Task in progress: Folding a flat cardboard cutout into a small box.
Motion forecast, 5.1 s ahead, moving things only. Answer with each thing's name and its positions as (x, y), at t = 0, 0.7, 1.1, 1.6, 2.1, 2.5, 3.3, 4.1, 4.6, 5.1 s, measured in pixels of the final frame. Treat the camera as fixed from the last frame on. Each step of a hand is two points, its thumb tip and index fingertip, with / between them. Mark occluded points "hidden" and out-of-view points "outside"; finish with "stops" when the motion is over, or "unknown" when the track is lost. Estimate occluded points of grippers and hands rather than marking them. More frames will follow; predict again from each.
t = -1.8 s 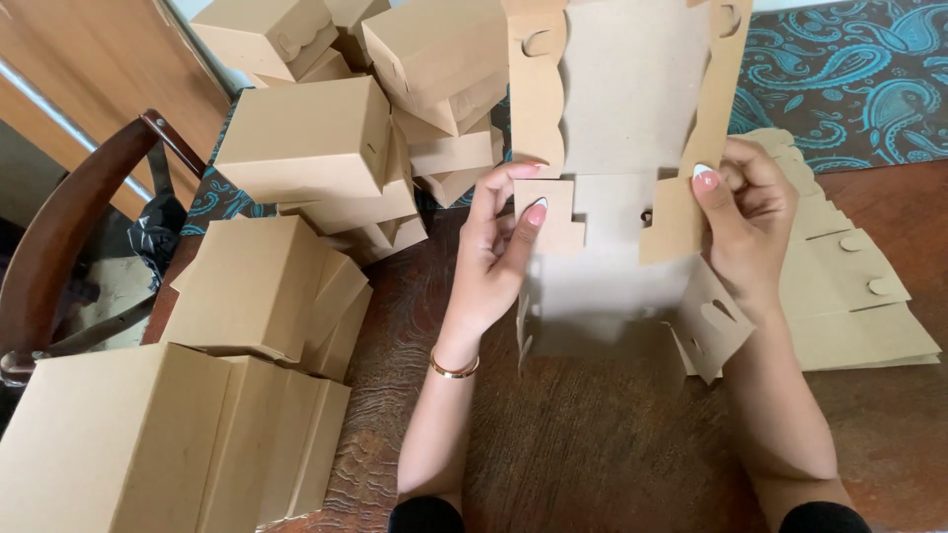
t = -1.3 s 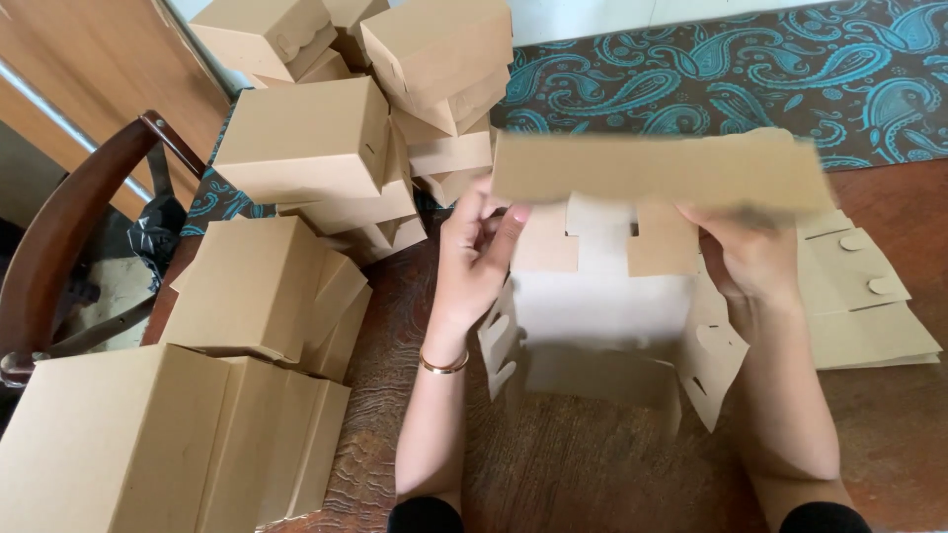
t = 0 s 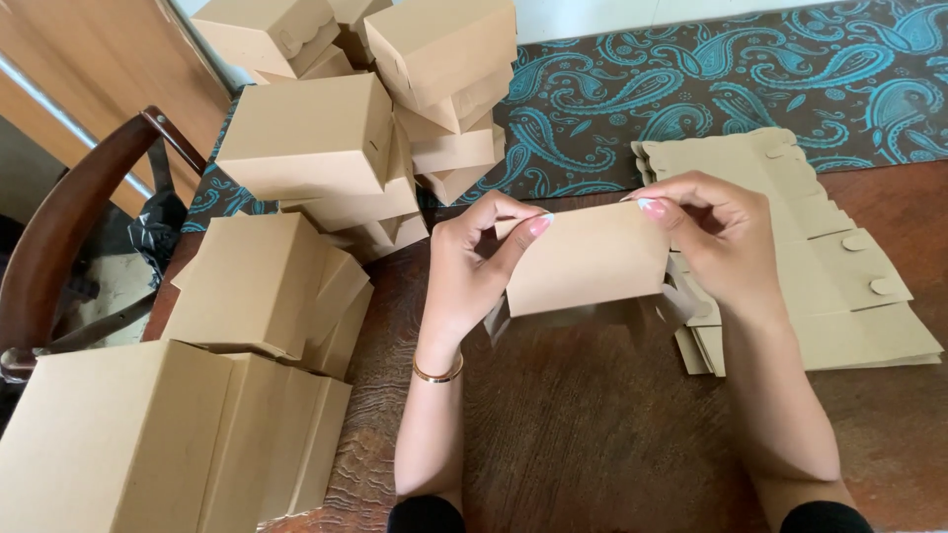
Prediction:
brown cardboard box cutout: (588, 266) (601, 274) (606, 281) (642, 244) (590, 228) (615, 206) (606, 221) (601, 197) (601, 243) (623, 264)
left hand: (541, 219)/(541, 223) (514, 223)/(523, 205) (503, 216)/(516, 199) (555, 243)/(551, 240) (521, 200)/(518, 154) (532, 200)/(523, 150) (520, 184)/(544, 157) (517, 187)/(508, 178) (504, 187)/(512, 201) (521, 202)/(538, 150)
right hand: (652, 199)/(639, 201) (683, 174)/(662, 171) (684, 207)/(675, 167) (729, 126)/(738, 186) (659, 199)/(650, 177) (657, 178)/(659, 145) (679, 162)/(658, 158) (681, 176)/(645, 152) (641, 191)/(629, 176) (629, 178)/(606, 179)

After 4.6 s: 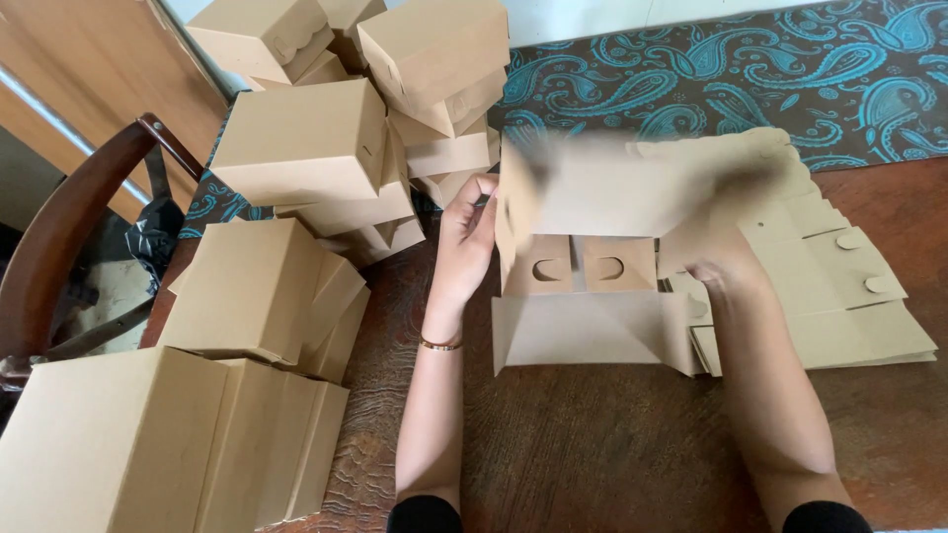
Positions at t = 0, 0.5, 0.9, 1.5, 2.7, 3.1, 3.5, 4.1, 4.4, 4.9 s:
brown cardboard box cutout: (595, 244) (617, 265) (581, 297) (588, 298) (636, 269) (596, 248) (609, 248) (597, 212) (587, 185) (581, 157)
left hand: (498, 190)/(506, 204) (514, 205)/(531, 153) (547, 232)/(519, 177) (548, 226)/(553, 189) (529, 206)/(553, 163) (520, 211)/(540, 197) (525, 220)/(547, 193) (537, 229)/(511, 149) (533, 217)/(492, 141) (515, 195)/(472, 130)
right hand: (634, 192)/(622, 177) (621, 180)/(600, 181) (611, 188)/(592, 183) (642, 187)/(624, 176) (685, 155)/(676, 151) (687, 176)/(661, 116) (688, 181)/(700, 186) (696, 145)/(666, 154) (687, 238)/(671, 245) (631, 227)/(648, 232)

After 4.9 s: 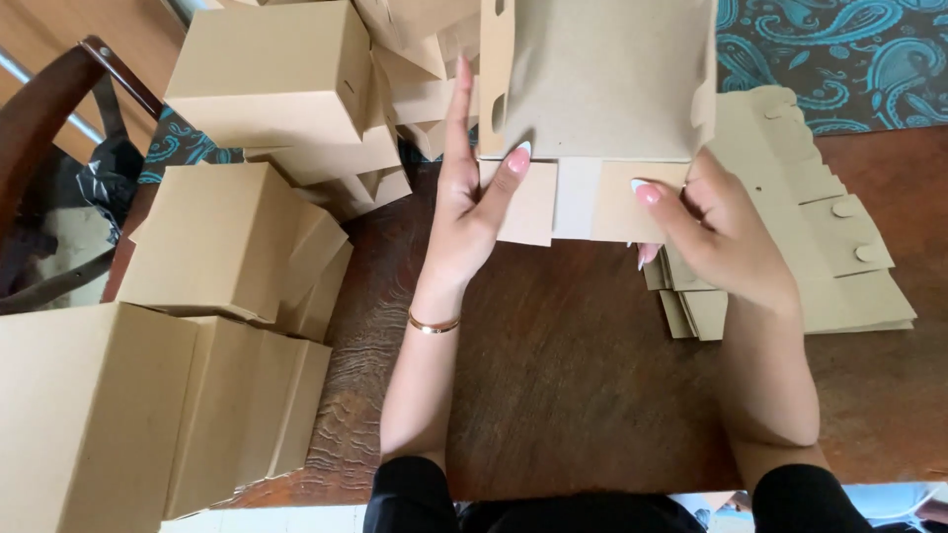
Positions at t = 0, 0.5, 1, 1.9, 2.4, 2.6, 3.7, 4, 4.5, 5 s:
brown cardboard box cutout: (595, 111) (596, 118) (612, 123) (620, 130) (632, 107) (633, 101) (534, 146) (618, 139) (542, 209) (557, 215)
left hand: (523, 151)/(477, 77) (514, 172)/(452, 85) (528, 190)/(546, 132) (542, 260)/(547, 165) (539, 178)/(536, 190) (545, 181)/(471, 120) (487, 152)/(467, 110) (559, 177)/(497, 90) (574, 236)/(548, 197) (558, 209)/(519, 200)
right hand: (642, 190)/(659, 196) (717, 231)/(725, 153) (746, 272)/(689, 149) (708, 255)/(694, 190) (720, 175)/(729, 189) (696, 151)/(738, 87) (744, 213)/(673, 98) (723, 141)/(769, 57) (617, 239)/(647, 188) (632, 231)/(641, 211)

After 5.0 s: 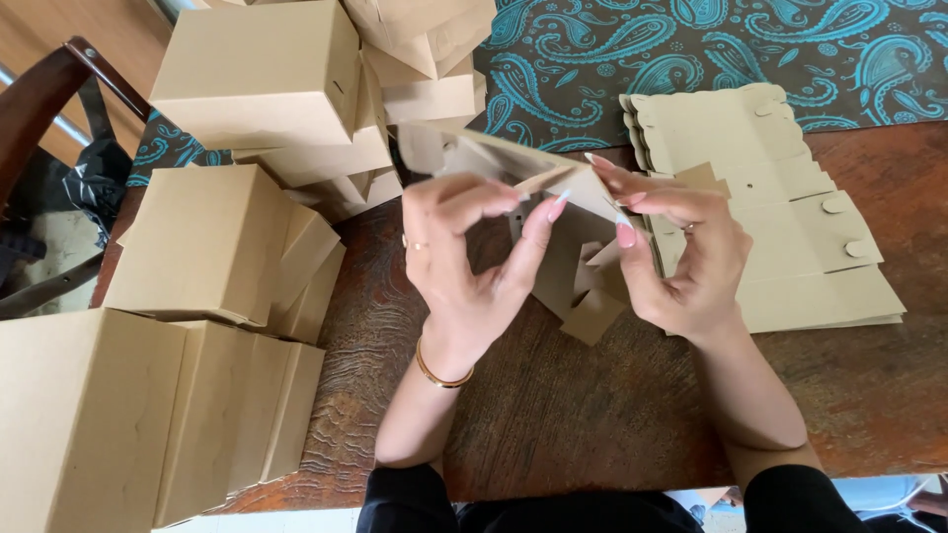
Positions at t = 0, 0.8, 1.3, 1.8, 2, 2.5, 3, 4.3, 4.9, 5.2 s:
brown cardboard box cutout: (548, 207) (534, 251) (551, 244) (564, 244) (561, 237) (557, 238) (541, 231) (602, 240) stops
left hand: (549, 201)/(508, 192) (552, 176)/(573, 142) (591, 196)/(590, 158) (583, 193)/(593, 164) (597, 200)/(609, 172) (594, 198)/(607, 164) (600, 208)/(625, 167) (574, 180)/(570, 173) (586, 195)/(590, 162) (585, 193)/(588, 165)
right hand: (625, 224)/(634, 203) (643, 177)/(643, 183) (638, 184)/(648, 186) (622, 192)/(633, 195) (631, 176)/(648, 193) (646, 181)/(644, 180) (644, 182)/(676, 118) (622, 175)/(617, 160) stops

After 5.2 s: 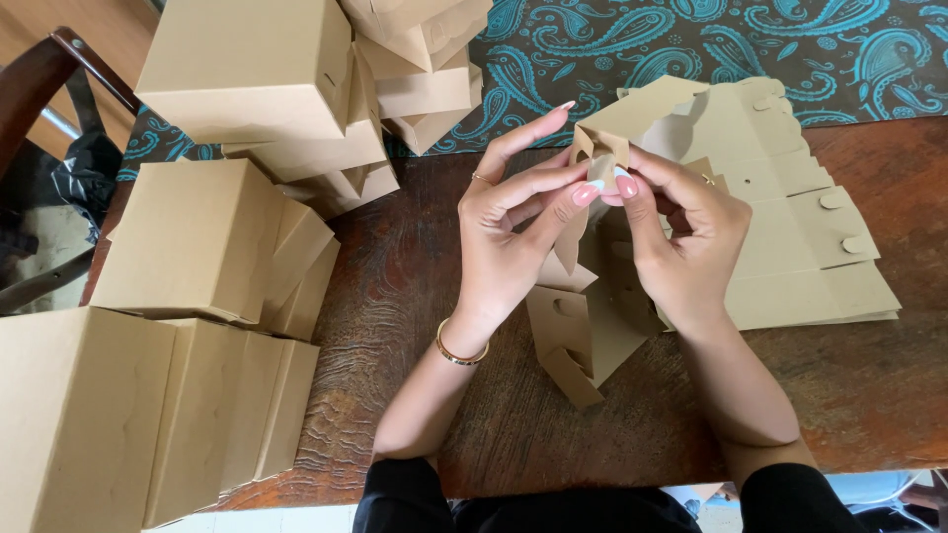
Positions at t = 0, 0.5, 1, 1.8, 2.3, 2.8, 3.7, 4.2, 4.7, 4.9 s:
brown cardboard box cutout: (604, 237) (622, 223) (635, 217) (548, 160) (531, 140) (596, 120) (565, 176) (531, 149) (524, 143) (518, 143)
left hand: (584, 190)/(587, 161) (606, 204)/(593, 168) (610, 198)/(585, 170) (449, 141)/(423, 115) (353, 127)/(381, 91) (418, 110)/(411, 72) (532, 152)/(528, 127) (576, 166)/(571, 118) (567, 163)/(571, 117) (559, 164)/(570, 116)
right hand: (628, 175)/(622, 152) (643, 185)/(645, 163) (636, 208)/(634, 176) (761, 120)/(749, 100) (661, 209)/(668, 95) (674, 149)/(729, 73) (654, 156)/(680, 183) (618, 163)/(624, 178) (612, 175)/(612, 189) (601, 184)/(610, 167)

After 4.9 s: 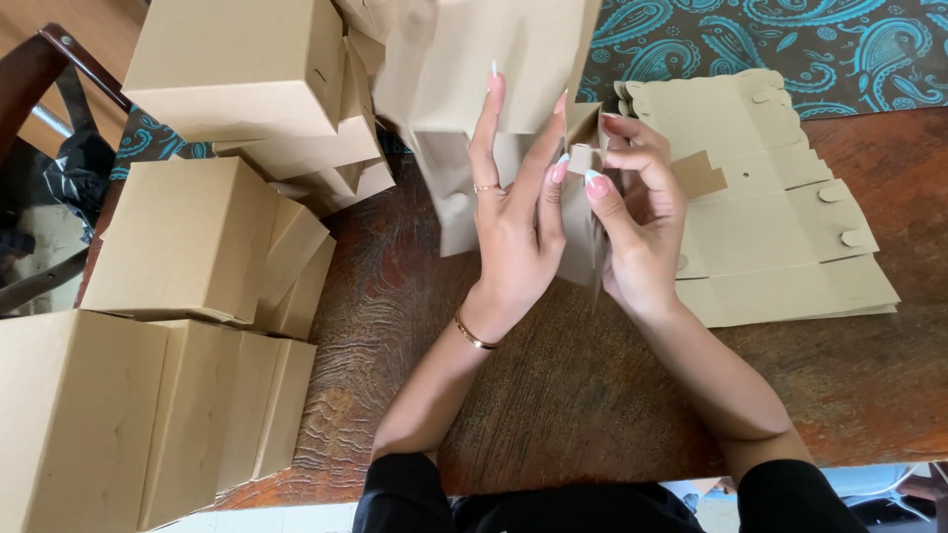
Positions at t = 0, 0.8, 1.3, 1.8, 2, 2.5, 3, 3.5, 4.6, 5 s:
brown cardboard box cutout: (511, 141) (517, 125) (540, 114) (525, 116) (526, 115) (612, 110) (619, 128) (604, 123) (604, 145) (600, 147)
left hand: (552, 161)/(563, 113) (540, 170)/(585, 118) (577, 155)/(571, 126) (577, 162)/(580, 136) (580, 174)/(578, 144) (548, 168)/(553, 135) (530, 162)/(494, 152) (510, 150)/(505, 159) (556, 157)/(560, 151) (561, 159)/(571, 147)
right hand: (595, 181)/(605, 165) (589, 193)/(619, 106) (607, 178)/(639, 110) (590, 188)/(628, 107) (584, 190)/(624, 108) (673, 131)/(698, 78) (725, 122)/(726, 54) (734, 135)/(722, 135) (596, 171)/(594, 133) (597, 168)/(596, 132)

